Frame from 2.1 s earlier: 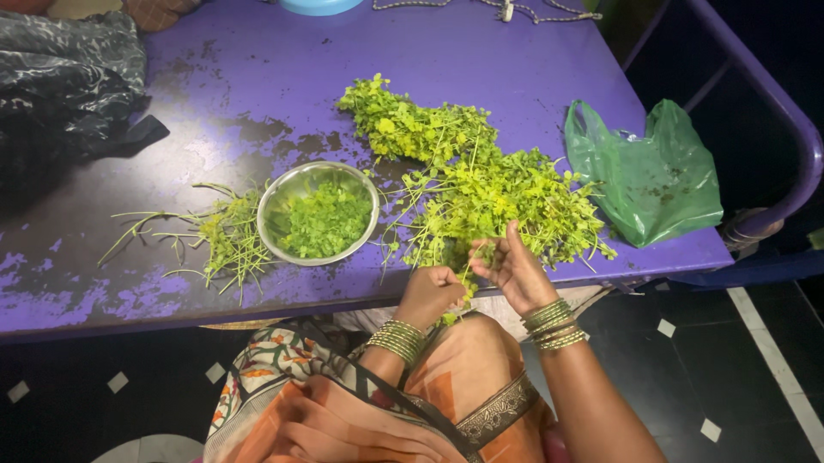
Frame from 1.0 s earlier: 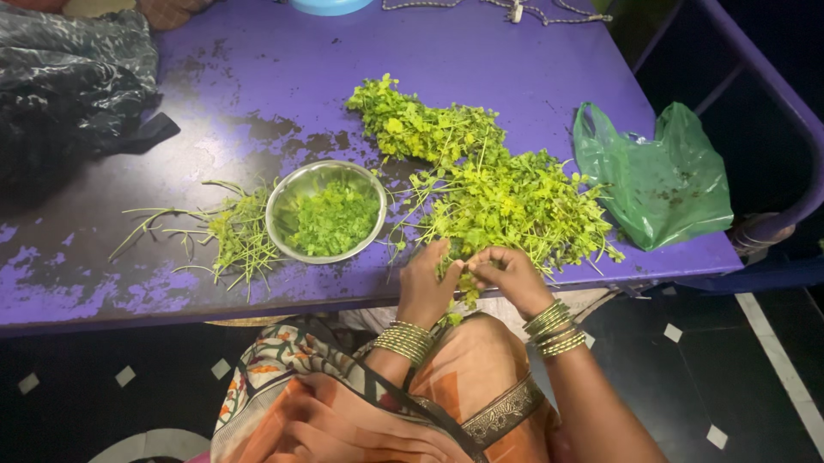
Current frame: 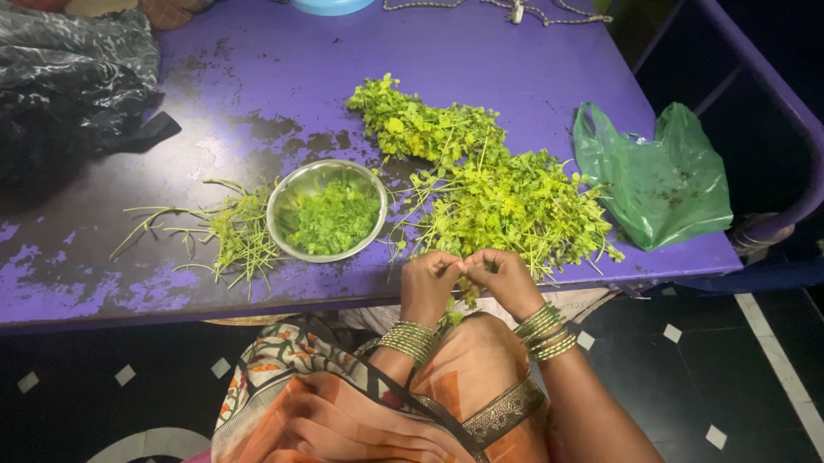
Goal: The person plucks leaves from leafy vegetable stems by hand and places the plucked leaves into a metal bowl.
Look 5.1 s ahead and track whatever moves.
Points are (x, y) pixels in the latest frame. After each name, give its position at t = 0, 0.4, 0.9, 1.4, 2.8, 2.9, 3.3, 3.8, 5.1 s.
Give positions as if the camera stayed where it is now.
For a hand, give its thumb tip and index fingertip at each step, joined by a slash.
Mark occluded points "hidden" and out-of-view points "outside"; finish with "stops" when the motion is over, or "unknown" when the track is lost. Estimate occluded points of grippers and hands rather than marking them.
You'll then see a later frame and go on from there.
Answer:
leafy green sprig: (461, 268) (456, 270) (471, 268) (471, 271) (242, 221) hidden hidden hidden hidden
leafy green sprig: hidden hidden hidden hidden hidden hidden hidden (519, 191) (478, 256)
handful of plucked green leaves: hidden hidden (488, 263) hidden (530, 261) (517, 263) (337, 194) hidden hidden
left hand: (458, 264)/(459, 264) (452, 260)/(448, 262) (465, 269)/(465, 268) (463, 271)/(462, 273) (268, 228)/(273, 222) (344, 272)/(346, 272) (352, 288)/(368, 283) (339, 281)/(364, 276) (470, 258)/(478, 267)
right hand: (465, 269)/(463, 273) (468, 267)/(464, 272) (505, 234)/(487, 248) (486, 257)/(483, 263) (527, 244)/(524, 246) (513, 244)/(510, 245) (347, 187)/(346, 179) (509, 194)/(509, 186) (502, 242)/(499, 236)

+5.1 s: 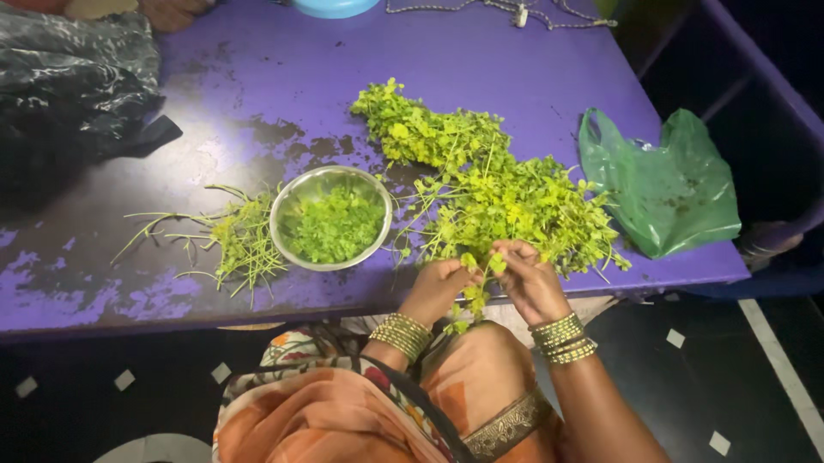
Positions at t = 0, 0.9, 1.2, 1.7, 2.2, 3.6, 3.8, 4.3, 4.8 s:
leafy green sprig: (482, 266) (467, 284) (452, 283) (449, 281) (452, 281) (429, 289) (438, 284) (438, 292) (446, 283)
left hand: (474, 269)/(481, 277) (459, 285)/(466, 288) (445, 278)/(444, 287) (442, 278)/(440, 283) (440, 284)/(444, 287) (423, 280)/(428, 281) (432, 288)/(429, 288) (435, 292)/(432, 296) (435, 294)/(436, 294)
right hand: (506, 253)/(503, 247) (483, 265)/(475, 260) (469, 265)/(454, 272) (452, 283)/(450, 279) (473, 270)/(464, 264) (439, 294)/(437, 292) (452, 279)/(443, 273) (445, 292)/(442, 292) (465, 278)/(459, 268)

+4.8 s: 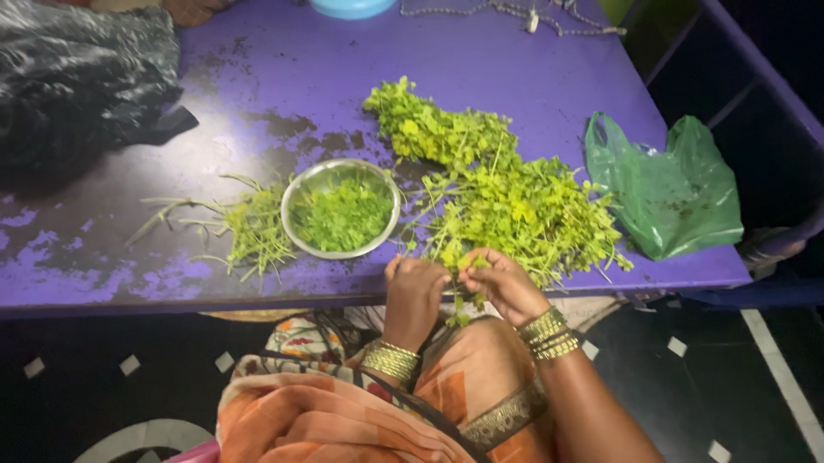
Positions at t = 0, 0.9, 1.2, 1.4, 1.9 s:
leafy green sprig: (456, 268) (391, 262) (264, 169) hidden hidden
left hand: (445, 276)/(446, 277) (395, 266)/(393, 273) (271, 169)/(268, 175) (237, 145)/(220, 134) (396, 296)/(411, 301)
right hand: (474, 265)/(468, 255) (519, 243)/(520, 241) (523, 245)/(524, 241) (529, 247)/(531, 243) (464, 245)/(462, 244)

